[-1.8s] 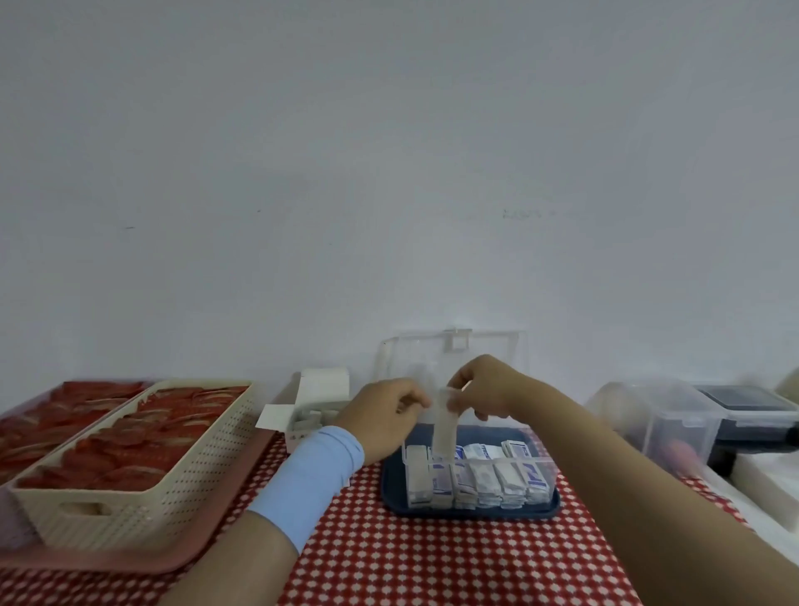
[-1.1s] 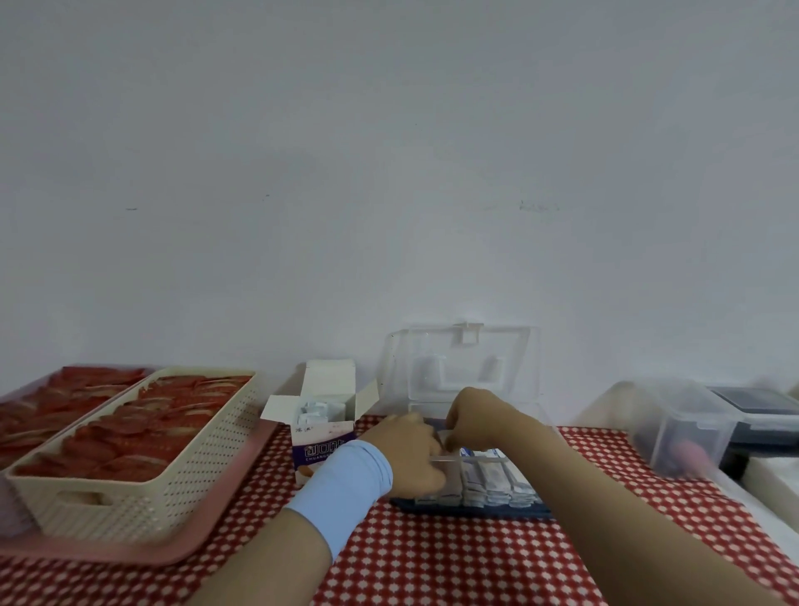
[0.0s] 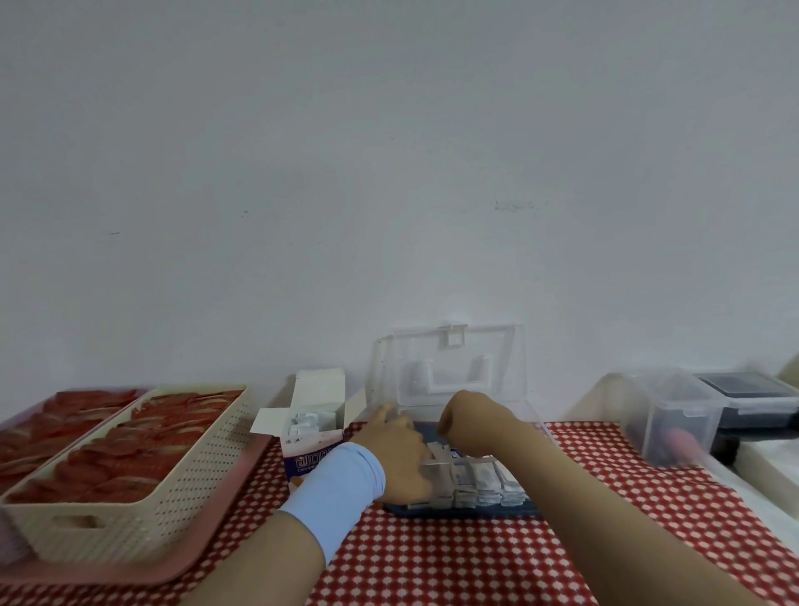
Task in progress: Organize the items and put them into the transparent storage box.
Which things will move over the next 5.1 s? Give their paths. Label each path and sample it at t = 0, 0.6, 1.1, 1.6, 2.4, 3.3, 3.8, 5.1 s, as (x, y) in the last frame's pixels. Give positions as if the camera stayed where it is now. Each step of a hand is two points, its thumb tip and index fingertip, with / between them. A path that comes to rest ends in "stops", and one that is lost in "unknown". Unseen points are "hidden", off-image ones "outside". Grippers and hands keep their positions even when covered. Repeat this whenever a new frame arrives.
small bunch of wrapped bandages: hidden hidden hidden hidden (260, 394) (243, 391) (250, 389) (408, 404)
left hand: (432, 478)/(415, 476) (407, 424)/(426, 419) (294, 413)/(303, 410) (275, 413)/(297, 398) (284, 386)/(283, 391) (277, 378)/(269, 385) (281, 376)/(274, 383) (404, 381)/(430, 378)
right hand: (447, 436)/(443, 434) (439, 398)/(426, 400) (315, 412)/(308, 408) (286, 422)/(309, 419) (291, 372)/(285, 373) (318, 419)/(316, 415) (321, 366)/(317, 372) (398, 372)/(409, 376)

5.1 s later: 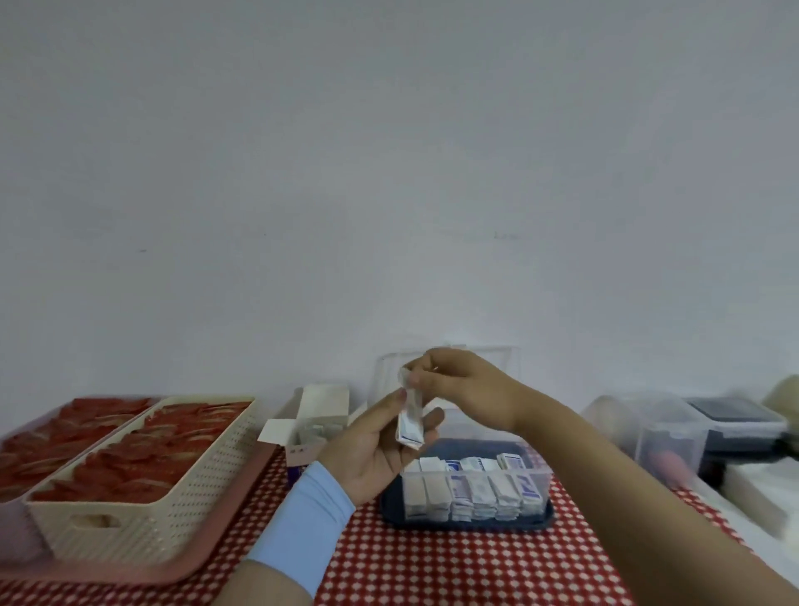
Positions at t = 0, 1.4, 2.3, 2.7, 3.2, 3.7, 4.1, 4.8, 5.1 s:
blue and white cardboard bandage box: (311, 446) (311, 446) (311, 446) (311, 446) (311, 446) (311, 446) (318, 470) (389, 476) (382, 482)
small bunch of wrapped bandages: (411, 414) (456, 463) (473, 484) (473, 484) (473, 484) hidden hidden hidden hidden
left hand: (407, 394)/(431, 393) (437, 479)/(410, 487) (462, 488)/(449, 487) (477, 490)/(456, 499) (328, 387)/(343, 389) (305, 439)/(299, 413) (316, 461)/(307, 410) (372, 498)/(397, 418) (374, 488)/(419, 424)
right hand: (402, 385)/(412, 390) (459, 448)/(462, 455) (484, 431)/(472, 437) (495, 464)/(484, 466) (395, 380)/(381, 377) (315, 428)/(310, 423) (317, 431)/(330, 435) (437, 535)/(440, 517) (439, 466)/(431, 427)

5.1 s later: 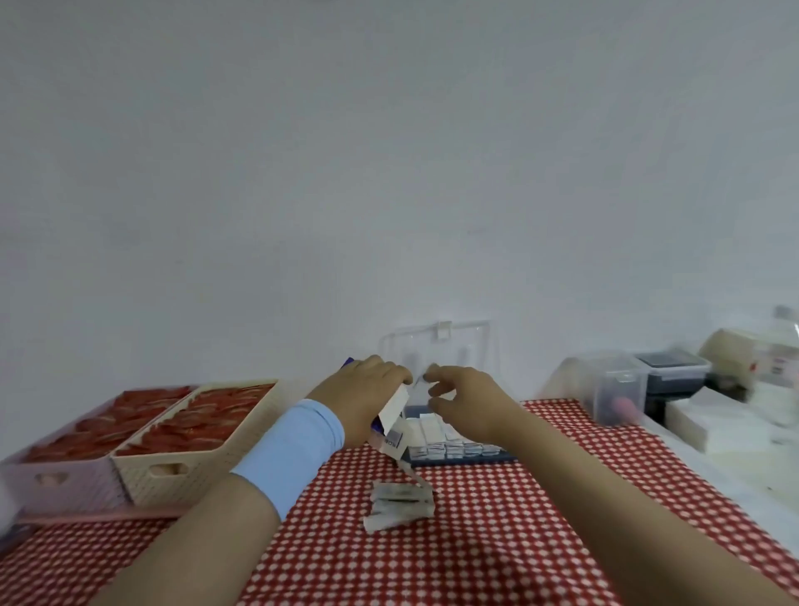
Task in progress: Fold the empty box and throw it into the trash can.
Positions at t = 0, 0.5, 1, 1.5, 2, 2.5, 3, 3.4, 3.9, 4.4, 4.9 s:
blue and white cardboard bandage box: (388, 414) (375, 394) (330, 408) (315, 400) (345, 389) (331, 396) (331, 404) (334, 397) (330, 421) (328, 462) (325, 460)
left hand: (383, 420)/(414, 372) (363, 394)/(407, 347) (329, 437)/(323, 363) (326, 426)/(296, 358) (320, 406)/(339, 344) (327, 420)/(312, 355) (334, 426)/(332, 363) (319, 414)/(323, 360) (328, 435)/(304, 388) (308, 430)/(311, 412) (294, 419)/(308, 415)
right hand: (430, 400)/(423, 375) (414, 413)/(395, 373) (355, 403)/(367, 366) (317, 430)/(322, 384) (362, 408)/(352, 411) (366, 409)/(360, 413) (356, 421)/(355, 418) (358, 428)/(350, 431) (357, 387)/(369, 405) (338, 424)/(334, 415) (332, 424)/(333, 405)

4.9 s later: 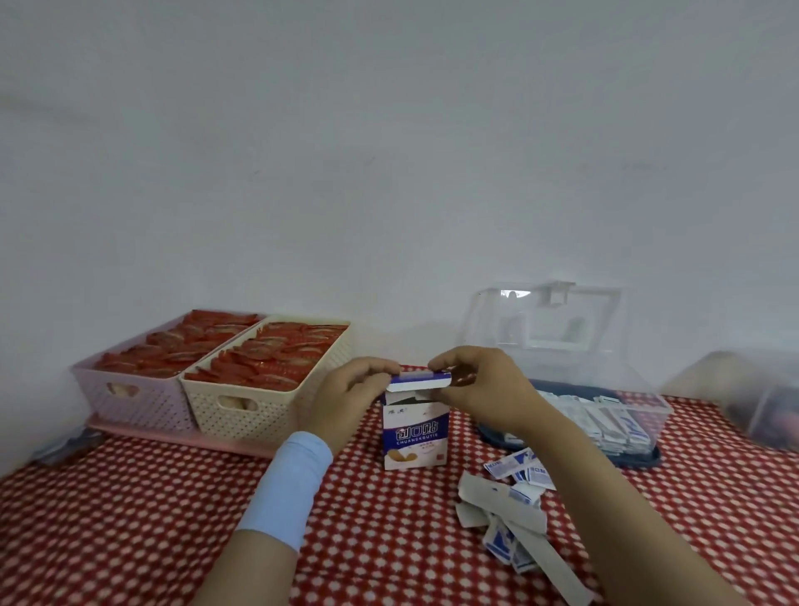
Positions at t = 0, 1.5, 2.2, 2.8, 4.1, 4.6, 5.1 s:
blue and white cardboard bandage box: (416, 429) (416, 431) (417, 433) (426, 412) (417, 382) stops
bunch of blue-printed bandages: (521, 469) (521, 469) (521, 469) (521, 469) (514, 418) (502, 400) (507, 372)
left hand: (382, 374)/(397, 371) (403, 405)/(405, 387) (417, 406)/(412, 394) (432, 365)/(429, 366) (521, 394)/(517, 385) (530, 384)/(526, 376) (552, 378)/(534, 372)
right hand: (427, 387)/(428, 364) (423, 393)/(423, 394) (418, 416)/(418, 380) (499, 405)/(486, 409) (535, 414)/(529, 423) (523, 392)/(517, 370) (533, 380)/(509, 377)

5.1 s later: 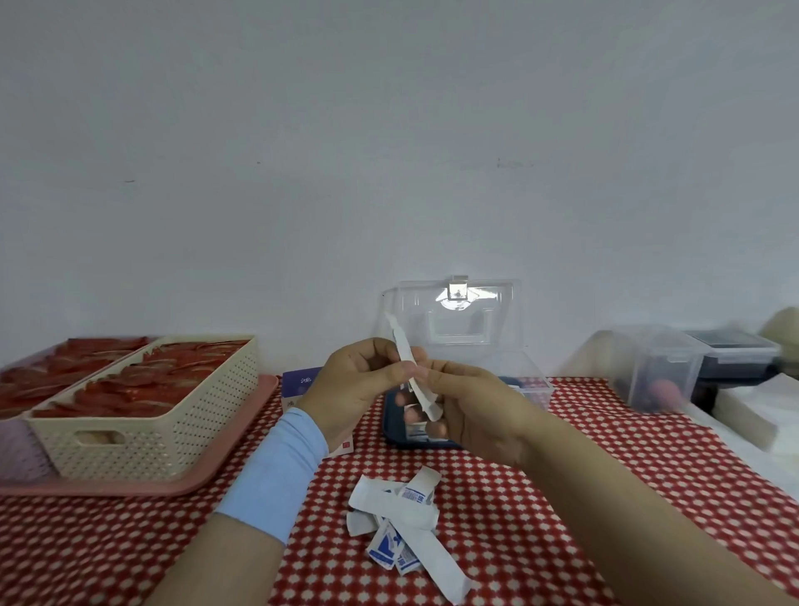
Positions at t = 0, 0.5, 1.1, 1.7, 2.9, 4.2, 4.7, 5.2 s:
bunch of blue-printed bandages: (412, 370) (403, 360) (427, 391) (422, 382) (505, 352) (502, 398) stops
left hand: (424, 369)/(410, 365) (403, 354)/(414, 352) (430, 385)/(444, 382) (429, 369)/(445, 375) (473, 357)/(477, 367) (478, 355)/(482, 367) (388, 449)/(408, 448) (380, 474)/(387, 473)
right hand: (411, 373)/(393, 373) (405, 378)/(423, 326) (406, 441)/(425, 393) (407, 419)/(419, 390) (506, 337)/(508, 341) (491, 358)/(486, 366) (426, 475)/(403, 448) (422, 470)/(416, 465)

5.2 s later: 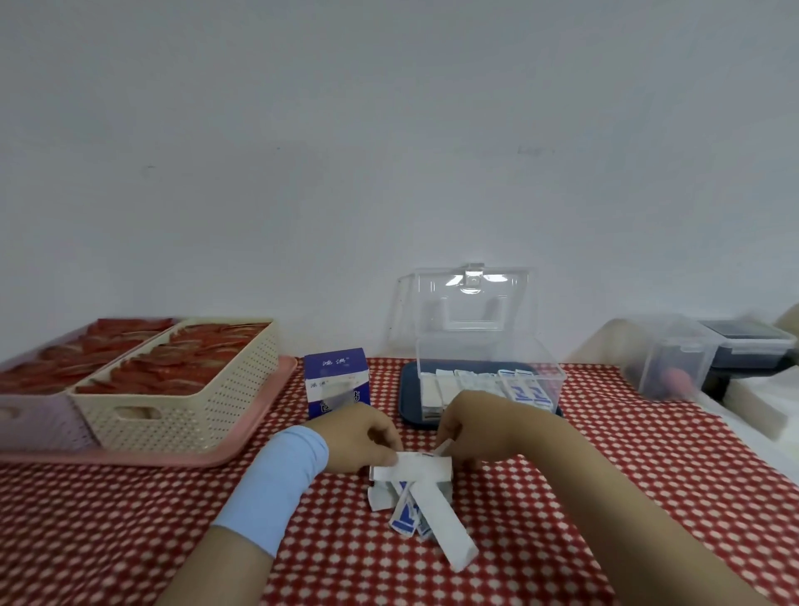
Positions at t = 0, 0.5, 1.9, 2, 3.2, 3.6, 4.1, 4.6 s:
bunch of white and blue bandages: (411, 469) (400, 441) (412, 403) (407, 398) (417, 405) (412, 398) (411, 404) (425, 400)
left hand: (399, 453)/(405, 452) (385, 428)/(394, 425) (414, 383)/(436, 382) (409, 382)/(428, 380) (416, 392)/(436, 394) (412, 373)/(437, 377) (411, 381)/(433, 378) (424, 391)/(442, 393)
right hand: (439, 450)/(432, 445) (458, 384)/(447, 388) (430, 364)/(409, 344) (425, 366)/(409, 339) (419, 379)/(422, 379) (402, 446)/(413, 390) (421, 372)/(416, 349) (436, 369)/(432, 375)

